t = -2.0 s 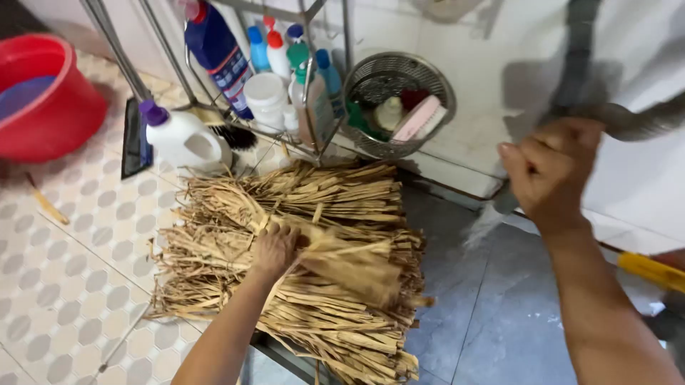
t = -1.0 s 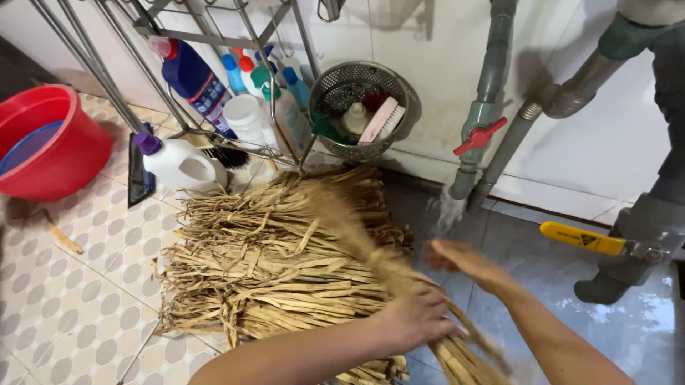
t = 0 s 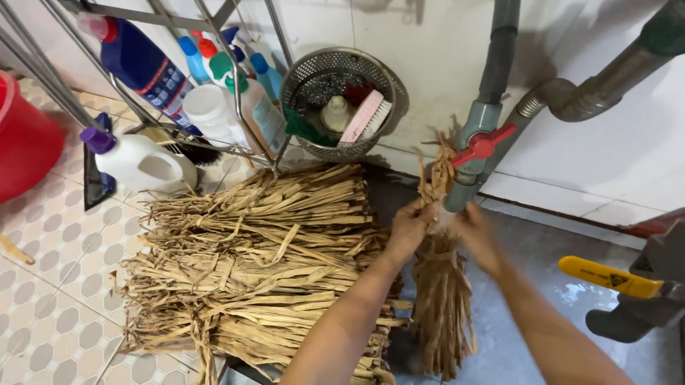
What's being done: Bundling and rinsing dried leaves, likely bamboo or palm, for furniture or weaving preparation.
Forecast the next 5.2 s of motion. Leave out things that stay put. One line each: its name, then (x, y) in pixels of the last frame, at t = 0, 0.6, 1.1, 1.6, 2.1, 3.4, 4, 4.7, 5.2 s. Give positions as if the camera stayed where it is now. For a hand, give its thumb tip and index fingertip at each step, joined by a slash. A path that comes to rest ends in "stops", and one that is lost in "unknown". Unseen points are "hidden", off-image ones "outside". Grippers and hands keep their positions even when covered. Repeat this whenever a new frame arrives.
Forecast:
tied bundle of dried leaves: (441, 257) (418, 261) (421, 262) (420, 279) (447, 279) (427, 220) (411, 209) (433, 170) (416, 170)
left hand: (435, 207)/(438, 207) (416, 202)/(419, 197) (425, 213)/(431, 211) (416, 217)/(429, 221) (429, 221)/(443, 222) (431, 246)/(431, 243) (424, 233)/(427, 226) (433, 252)/(433, 246) (422, 241)/(437, 242)
right hand: (450, 220)/(449, 199) (409, 216)/(413, 211) (400, 226)/(407, 203) (414, 238)/(417, 226) (419, 226)/(424, 220) (436, 234)/(425, 232) (413, 231)/(420, 219) (431, 228)/(435, 217) (419, 246)/(432, 231)

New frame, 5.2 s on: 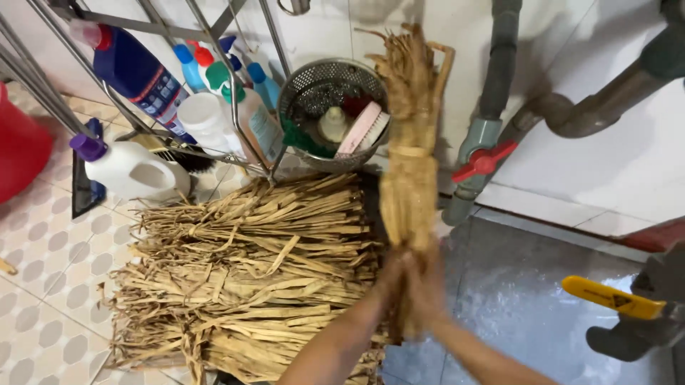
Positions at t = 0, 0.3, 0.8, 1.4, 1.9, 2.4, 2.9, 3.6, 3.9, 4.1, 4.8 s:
tied bundle of dried leaves: (411, 171) (422, 169) (436, 176) (425, 213) (424, 215) (425, 210) (428, 223) (433, 241) (436, 253) (414, 255) (436, 279)
left hand: (417, 242)/(431, 243) (427, 243)/(439, 242) (441, 253)/(438, 262) (427, 244)/(433, 248) (423, 244)/(431, 246) (434, 239)/(423, 216) (424, 242)/(429, 236) (419, 228)/(409, 214) (435, 210)/(435, 209) (415, 227)/(408, 197) (426, 223)/(438, 236)
right hand: (414, 248)/(427, 232) (423, 249)/(427, 241) (465, 237)/(456, 252) (421, 237)/(428, 222) (417, 249)/(440, 229) (452, 231)/(449, 227) (430, 232)/(430, 222) (435, 254)/(434, 252) (463, 216)/(449, 209) (407, 229)/(415, 216) (424, 224)/(428, 217)

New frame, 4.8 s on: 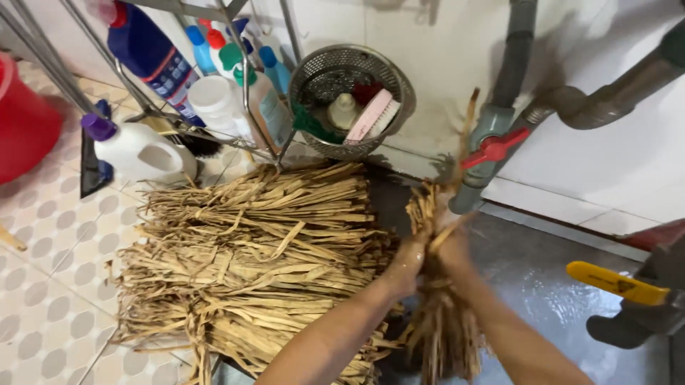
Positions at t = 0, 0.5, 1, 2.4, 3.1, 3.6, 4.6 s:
tied bundle of dried leaves: (439, 278) (430, 271) (428, 234) (436, 180) (417, 154) (417, 157) (445, 247)
left hand: (431, 222)/(442, 236) (412, 209)/(425, 218) (435, 257)/(433, 242) (459, 263)/(450, 253) (439, 230)/(449, 216) (434, 227)/(451, 236) (435, 281)/(423, 276)
right hand: (429, 223)/(432, 217) (443, 236)/(437, 226) (443, 246)/(441, 233) (460, 226)/(463, 215) (433, 246)/(441, 235) (439, 243)/(444, 231) (430, 220)/(439, 212)

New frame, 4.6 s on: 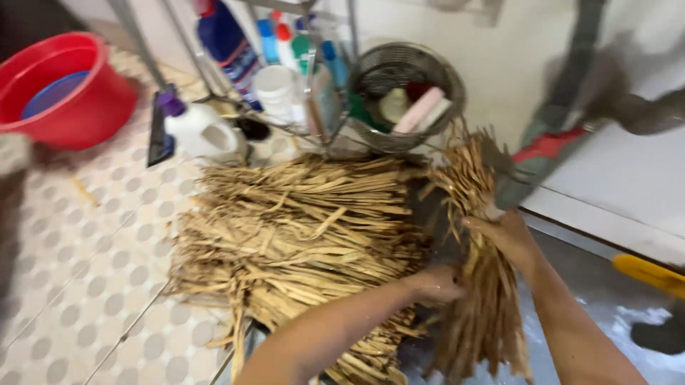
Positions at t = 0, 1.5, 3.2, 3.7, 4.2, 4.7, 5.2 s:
tied bundle of dried leaves: (482, 251) (500, 252) (309, 189) stops
tied bundle of dried leaves: (300, 189) (296, 199) (407, 195) (503, 217) (512, 283) (511, 283) (505, 289)
left hand: (468, 284)/(455, 279) (289, 195)/(278, 206) (410, 231)/(401, 197) (496, 256)/(492, 237) (500, 305)/(495, 284) (493, 225)/(489, 225) (500, 246)/(492, 239)
right hand: (469, 222)/(479, 216) (519, 256)/(515, 242) unknown

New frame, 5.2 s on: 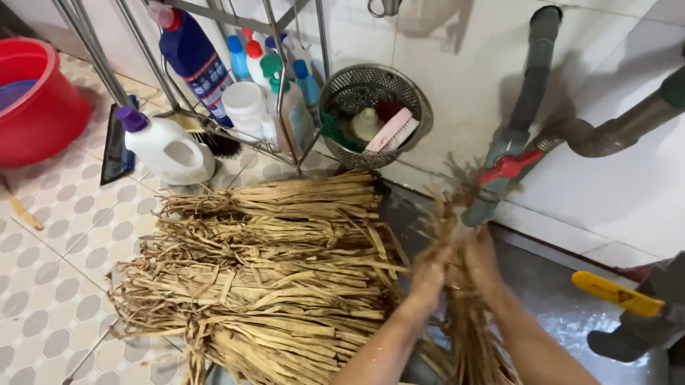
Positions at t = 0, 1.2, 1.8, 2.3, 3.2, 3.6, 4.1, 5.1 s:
tied bundle of dried leaves: (460, 283) (462, 291) (442, 243) (437, 227) (431, 209) (418, 197) (415, 182) (386, 154)
left hand: (453, 244)/(448, 238) (443, 236)/(455, 237) (450, 262)/(444, 250) (427, 247)/(437, 222) (432, 227)/(434, 223) (445, 268)/(443, 253) (451, 252)/(454, 249) (444, 265)/(443, 257)
right hand: (458, 221)/(459, 211) (457, 212)/(455, 210) (456, 240)/(455, 234) (442, 229)/(444, 226) (455, 241)/(459, 225) (456, 227)/(451, 223) (455, 229)/(449, 222) (448, 248)/(450, 239)

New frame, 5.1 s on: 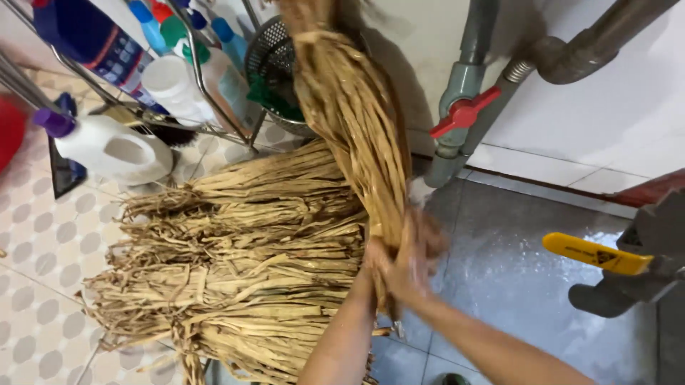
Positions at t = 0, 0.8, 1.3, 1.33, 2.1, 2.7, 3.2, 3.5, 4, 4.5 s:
tied bundle of dried leaves: (348, 112) (361, 118) (387, 122) (387, 122) (388, 114) (413, 150) (428, 182) (427, 185) (419, 184) (421, 189)
left hand: (425, 222)/(424, 213) (409, 214)/(425, 211) (411, 221)/(419, 212) (412, 221)/(419, 212) (429, 242)/(409, 221) (415, 203)/(410, 185) (426, 241)/(427, 227) (408, 220)/(384, 199) (429, 231)/(424, 212) (418, 223)/(421, 209)
right hand: (427, 203)/(429, 193) (398, 233)/(419, 196) (443, 200)/(440, 190) (428, 209)/(430, 193) (429, 218)/(431, 211) (452, 268)/(453, 255) (458, 206)/(457, 196) (455, 204)/(444, 189) (427, 221)/(427, 206) (424, 224)/(423, 211)

